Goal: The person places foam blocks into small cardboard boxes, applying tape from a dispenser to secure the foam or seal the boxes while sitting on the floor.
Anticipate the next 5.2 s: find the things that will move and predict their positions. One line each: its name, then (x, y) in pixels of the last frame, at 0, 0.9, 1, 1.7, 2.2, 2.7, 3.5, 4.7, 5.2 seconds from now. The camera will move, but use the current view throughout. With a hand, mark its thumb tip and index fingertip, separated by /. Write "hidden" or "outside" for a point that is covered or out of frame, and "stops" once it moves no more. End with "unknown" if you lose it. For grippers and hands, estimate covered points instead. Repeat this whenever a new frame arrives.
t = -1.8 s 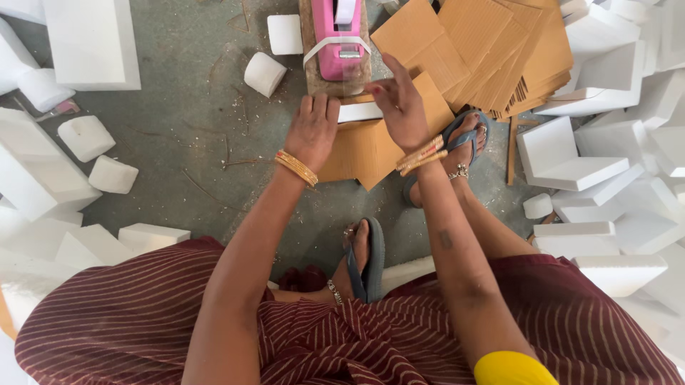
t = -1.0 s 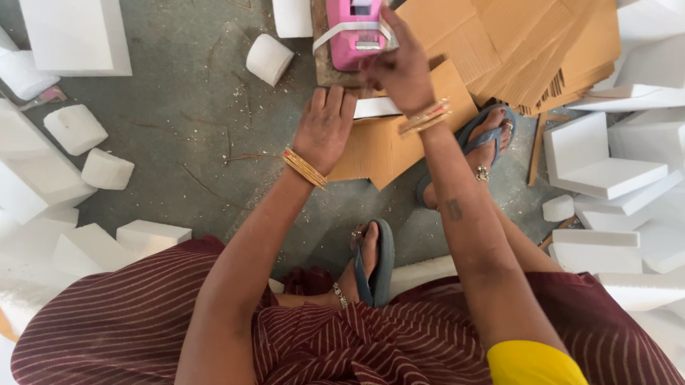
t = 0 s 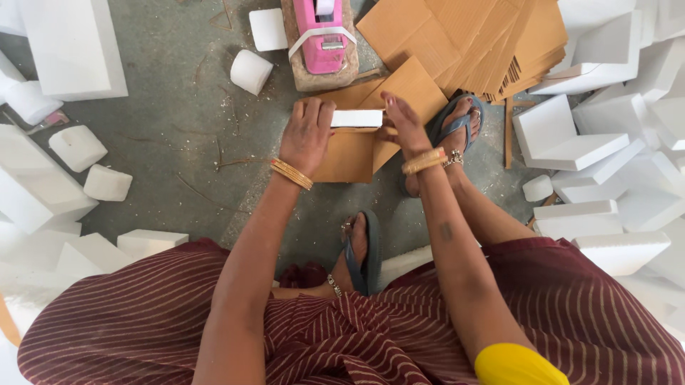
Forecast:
white foam corner with taped cardboard lining: (349, 134) (338, 121) (339, 118) (346, 109) (342, 93) (340, 104) (339, 101) (371, 143) (346, 136)
left hand: (332, 133)/(332, 104) (338, 147)/(307, 87) (334, 134)/(316, 79) (329, 117)/(309, 86) (331, 101)/(316, 69) (328, 111)/(317, 75) (329, 117)/(319, 85) (350, 158)/(348, 135) (318, 140)/(307, 122)
right hand: (390, 101)/(384, 97) (358, 130)/(358, 99) (355, 131)/(356, 100) (333, 19)/(341, 38) (345, 127)/(345, 129) (345, 113)/(371, 111) (331, 67)/(342, 20) (384, 111)/(400, 85) (374, 142)/(375, 109)

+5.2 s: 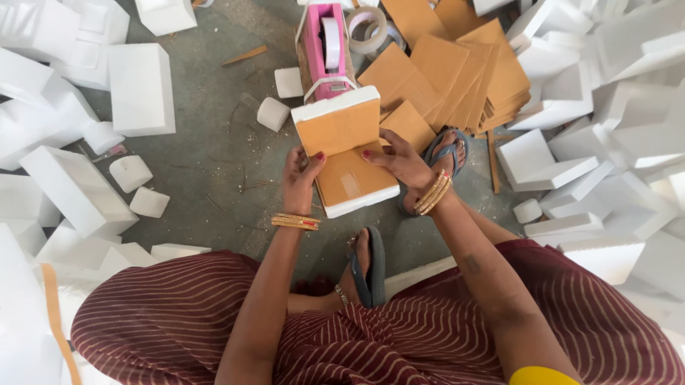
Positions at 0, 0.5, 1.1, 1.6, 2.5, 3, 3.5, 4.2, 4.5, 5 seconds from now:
white foam corner with taped cardboard lining: (345, 152) (335, 175) (379, 208) hidden hidden hidden hidden hidden hidden hidden
white L-shaped foam block: hidden hidden outside outside outside outside (642, 182) (395, 125) (392, 127) (364, 141)
brown cardboard sheet: (402, 128) (402, 128) (402, 128) (402, 128) (402, 128) (402, 128) (402, 128) (370, 164) (366, 165) (335, 149)
left hand: (321, 154)/(313, 142) (334, 167)/(320, 142) (317, 202)/(315, 168) (321, 201)/(318, 174) (315, 209)/(313, 184) (308, 213)/(305, 188) (321, 206)/(317, 183) (362, 193)/(351, 187) (356, 188)/(350, 185) (348, 160)/(340, 160)
right hand: (366, 155)/(368, 133) (358, 181)/(367, 147) (415, 204)/(413, 182) unknown

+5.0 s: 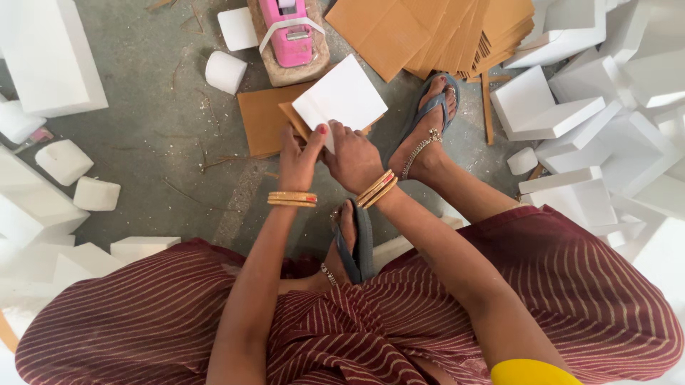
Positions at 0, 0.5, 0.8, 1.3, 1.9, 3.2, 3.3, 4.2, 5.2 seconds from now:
white L-shaped foam block: (339, 104) (329, 127) (328, 125) (308, 108) (306, 109) (293, 144) (292, 148) (307, 107) (311, 105)
brown cardboard sheet: (305, 120) (365, 95) (366, 93) (272, 107) (269, 106) hidden hidden hidden (307, 78)
brown creased cardboard sheet: (377, 30) (377, 30) (377, 30) (377, 30) (377, 30) (321, 112) (320, 116) (319, 142) (312, 134)
left hand: (322, 131)/(313, 129) (300, 145)/(294, 142) (303, 144)/(296, 141) (291, 141)/(263, 123) (279, 124)/(259, 110) (295, 99)/(294, 77) (301, 99)/(296, 80) (318, 105)/(301, 82) (296, 106)/(289, 81)
right hand: (320, 152)/(335, 123) (393, 88)/(404, 77) (377, 99)/(389, 82) (342, 131)/(347, 96) (334, 127)/(337, 120) (312, 165)/(342, 107) (313, 162)/(341, 111) (325, 131)/(342, 125) (310, 112)/(338, 80)

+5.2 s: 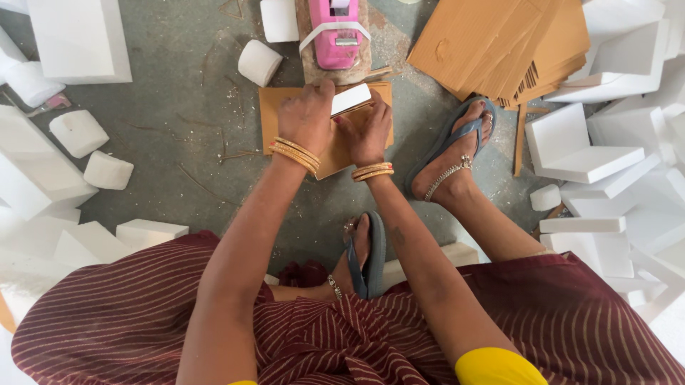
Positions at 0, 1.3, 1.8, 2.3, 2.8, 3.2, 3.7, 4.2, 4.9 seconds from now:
brown cardboard sheet: (342, 88) (328, 90) (339, 89) (342, 86) hidden hidden hidden (342, 86) hidden
left hand: (327, 115)/(324, 89) (318, 127)/(300, 107) (315, 117)/(317, 85) (322, 115)/(318, 93) (322, 112)/(320, 89) (323, 112)/(322, 87) (323, 111)/(324, 87) (314, 113)/(321, 90) (321, 120)/(326, 98)
right hand: (337, 121)/(371, 92) (339, 121)/(352, 92) (344, 120)/(356, 95) (366, 31)/(361, 37) (352, 133)/(353, 132) (344, 111)/(347, 115) (347, 114)/(376, 101) (363, 74)/(370, 41) (343, 88)/(357, 41)

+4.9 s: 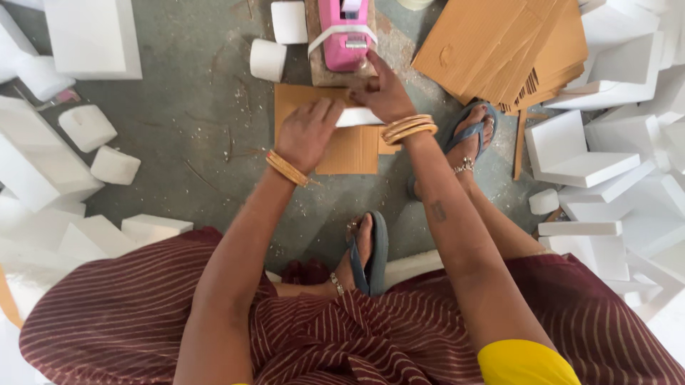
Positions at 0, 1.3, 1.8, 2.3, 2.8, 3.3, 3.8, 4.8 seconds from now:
white L-shaped foam block: (351, 121) (359, 122) (345, 96) (318, 121) (325, 125) (337, 119) (337, 120) (346, 112)
brown creased cardboard sheet: (347, 147) (351, 152) (346, 122) (323, 147) (327, 148) (336, 145) (334, 149) (342, 142)
left hand: (333, 127)/(338, 106) (340, 126)/(343, 104) (320, 150)/(297, 140) (314, 150)/(297, 143) (312, 132)/(297, 108) (317, 132)/(300, 109) (323, 130)/(317, 96) (327, 114)/(328, 95)
right hand: (353, 95)/(368, 49) (355, 135)/(372, 113) (378, 145)/(392, 122) (327, 126)/(316, 93) (332, 132)/(326, 95) (352, 129)/(356, 101) (349, 130)/(355, 104) (362, 122)/(362, 123)

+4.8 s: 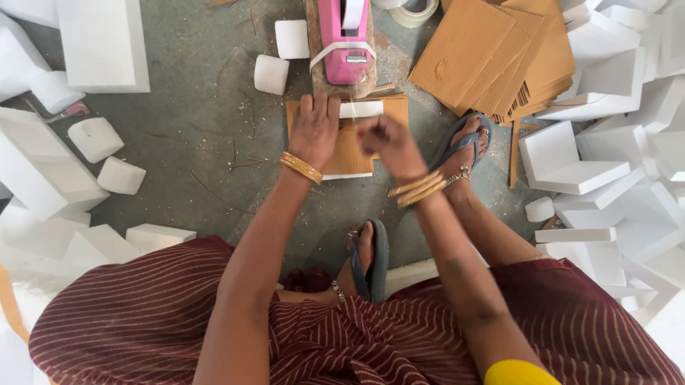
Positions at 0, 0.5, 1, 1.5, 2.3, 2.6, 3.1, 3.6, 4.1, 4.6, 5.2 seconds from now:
white L-shaped foam block: (350, 119) (349, 118) (351, 122) (352, 123) (363, 155) (349, 140) (339, 129) (354, 120) (351, 112) (362, 100) (358, 115)
brown cardboard sheet: hidden hidden hidden hidden (364, 137) (348, 133) (319, 126) hidden hidden hidden hidden
brown creased cardboard sheet: (347, 148) (344, 146) (348, 148) (350, 146) (360, 173) (353, 159) (348, 147) (358, 135) (357, 129) (363, 113) (362, 129)
left hand: (332, 121)/(333, 102) (340, 126)/(335, 102) (340, 129)/(335, 105) (344, 129)/(340, 103) (346, 150)/(350, 132) (335, 144)/(323, 123) (342, 164)/(309, 115) (338, 132)/(329, 101) (339, 123)/(327, 93) (343, 110)/(331, 83) (341, 126)/(330, 97)
right hand: (366, 127)/(366, 129) (351, 128)/(367, 132) (386, 116)/(389, 81) (356, 81)/(368, 39) (364, 127)/(367, 111) (380, 124)/(378, 122) (364, 141)/(368, 110) (367, 111)/(368, 92) (361, 90)/(365, 92) (356, 121)/(361, 129) (396, 122)/(401, 106)

